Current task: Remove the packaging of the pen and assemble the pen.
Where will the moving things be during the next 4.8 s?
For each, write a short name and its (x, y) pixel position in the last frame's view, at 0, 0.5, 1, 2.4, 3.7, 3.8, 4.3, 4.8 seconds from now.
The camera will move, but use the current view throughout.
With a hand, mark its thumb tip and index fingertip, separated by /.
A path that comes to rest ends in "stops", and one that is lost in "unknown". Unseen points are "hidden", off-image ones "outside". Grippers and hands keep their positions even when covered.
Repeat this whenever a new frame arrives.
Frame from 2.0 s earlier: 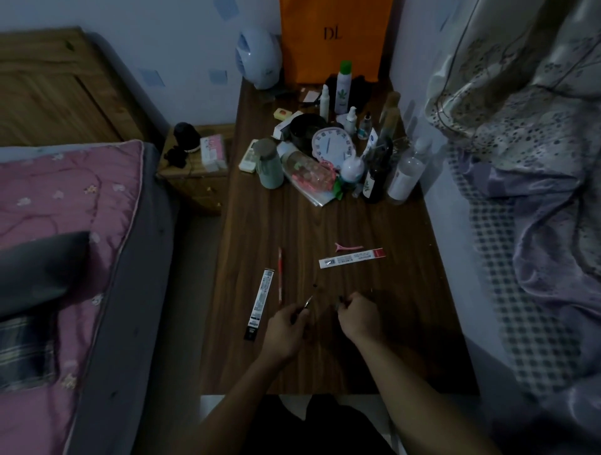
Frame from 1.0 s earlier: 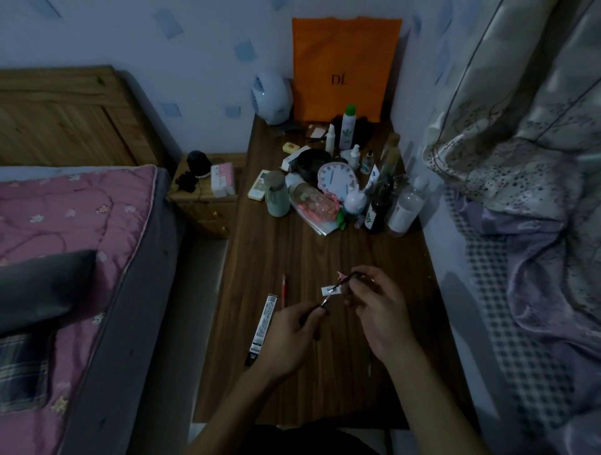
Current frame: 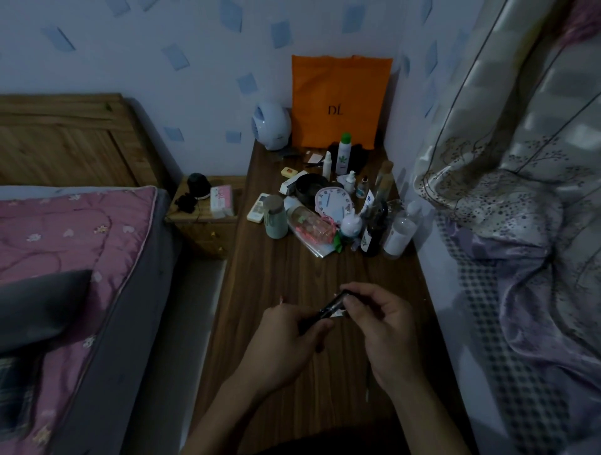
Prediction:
black gel pen: (314, 318) (308, 319) (318, 328) (297, 377) (299, 395) stops
black pen nose cone: (340, 297) (331, 294) (342, 308) (306, 359) (314, 366) stops
black ink refill: (367, 385) (367, 385) (367, 385) (368, 365) (291, 346) (290, 345) (283, 349) (277, 349)
left hand: (329, 318)/(331, 332) (325, 320)/(316, 341) (322, 330)/(329, 331) (306, 383)/(298, 373) (293, 348)/(298, 356) (290, 349)/(296, 356) (284, 353)/(289, 359) (281, 356)/(283, 364)
right hand: (347, 299)/(341, 285) (333, 295)/(329, 285) (345, 308)/(342, 298) (364, 380)/(372, 390) (314, 345)/(312, 344) (313, 342)/(311, 337) (314, 337)/(314, 336) (310, 336)/(312, 329)

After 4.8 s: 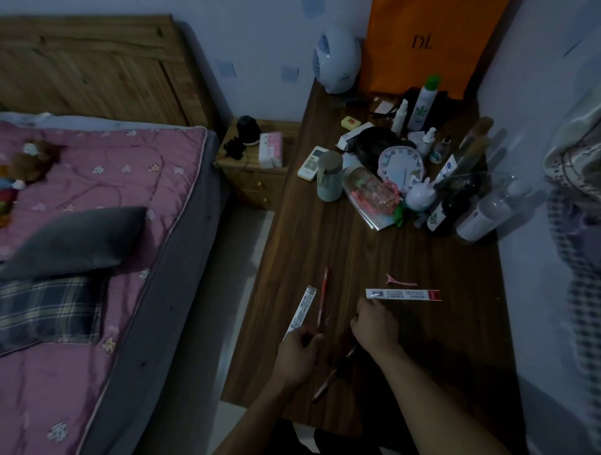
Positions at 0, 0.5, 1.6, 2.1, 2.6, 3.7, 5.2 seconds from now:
black ink refill: (318, 329) (316, 330) (369, 322) (371, 322) (367, 325) (385, 344) (381, 315)
tiny refill tip cap: hidden hidden (407, 308) (413, 314) (397, 320) (402, 333) hidden
left hand: (321, 335)/(323, 345) (318, 335)/(321, 342) (372, 324)/(368, 350) (374, 324)/(370, 352) (369, 325)/(362, 354) (395, 346)/(399, 368) (312, 326)/(318, 334)
right hand: (353, 315)/(355, 308) (353, 318)/(356, 318) (413, 311)/(404, 293) (426, 320)/(416, 299) (410, 318)/(392, 300) (408, 323)/(409, 321) (405, 286)/(393, 282)

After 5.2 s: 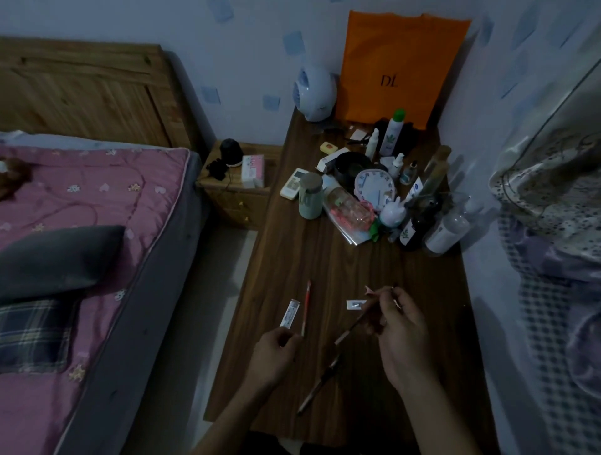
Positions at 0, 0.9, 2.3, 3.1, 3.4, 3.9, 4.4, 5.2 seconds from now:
black ink refill: (362, 319) (367, 329) (381, 302) (401, 330) (432, 328) (418, 322) (443, 323) (454, 326)
tiny refill tip cap: hidden hidden (371, 278) (390, 273) (420, 285) (493, 314) (531, 321) (543, 312)
black and white refill sleeve: (285, 326) (285, 331) (324, 332) (325, 325) (320, 324) (319, 322) (327, 327) (335, 349)
left hand: (298, 336)/(303, 344) (294, 332)/(291, 339) (332, 330)/(336, 332) (349, 323)/(350, 308) (344, 312)/(348, 310) (344, 310)/(351, 314) (353, 314)/(363, 327) (387, 369)/(372, 341)
right hand: (382, 292)/(371, 288) (377, 302)/(366, 300) (354, 300)/(351, 305) (373, 293)/(361, 297) (485, 277)/(421, 266) (443, 301)/(405, 299) (474, 310)/(428, 301) (490, 317)/(441, 313)

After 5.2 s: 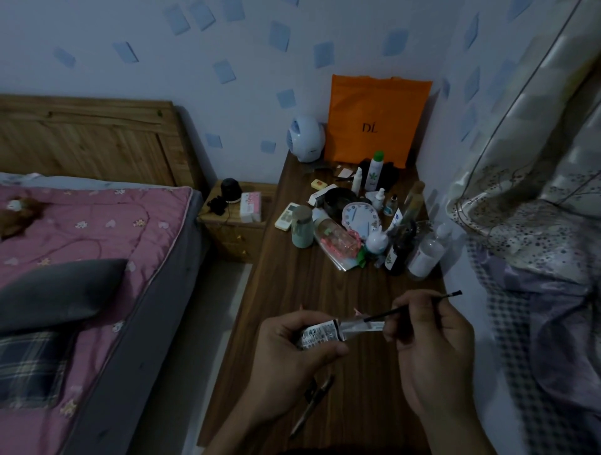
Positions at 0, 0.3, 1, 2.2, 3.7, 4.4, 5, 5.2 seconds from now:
black ink refill: (399, 310) (398, 308) (365, 313) (360, 317) hidden hidden hidden hidden
tiny refill tip cap: (457, 293) (455, 291) (411, 292) hidden hidden hidden hidden hidden
black and white refill sleeve: (313, 337) (314, 336) (315, 330) (308, 343) (323, 365) (331, 362) (330, 375) (327, 378)
left hand: (353, 350)/(342, 330) (355, 345)/(342, 322) (357, 330)/(356, 309) (363, 332)/(359, 325) (343, 317)/(349, 319) (352, 324)/(360, 323) (353, 317)/(362, 323) (352, 319)/(358, 327)
right hand: (418, 296)/(393, 303) (413, 295)/(395, 303) (377, 300)/(357, 285) (365, 316)/(367, 309) (374, 299)/(359, 295) (376, 302)/(365, 305) (356, 313)/(357, 300) (352, 320)/(355, 303)

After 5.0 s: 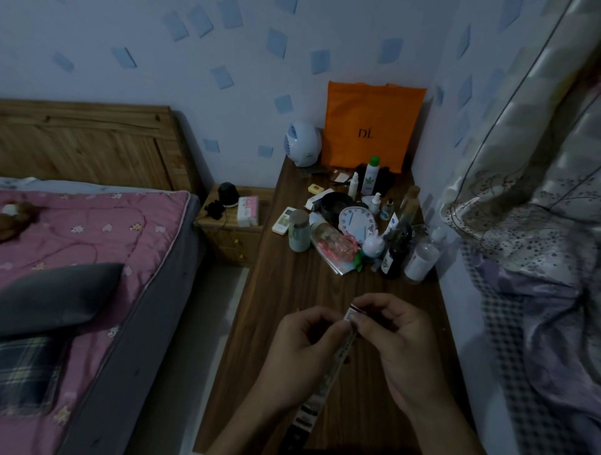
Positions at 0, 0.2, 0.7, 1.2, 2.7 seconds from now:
black and white refill sleeve: (325, 377) (322, 380) (331, 377) (337, 373) (363, 408)
left hand: (348, 319)/(357, 326) (347, 322)/(353, 330) (352, 320)/(356, 328) (345, 324)/(352, 330) (315, 380)/(317, 382)
right hand: (351, 316)/(352, 303) (347, 322)/(350, 306) (354, 324)/(357, 306) (356, 328)/(355, 318) (360, 384)/(360, 378)

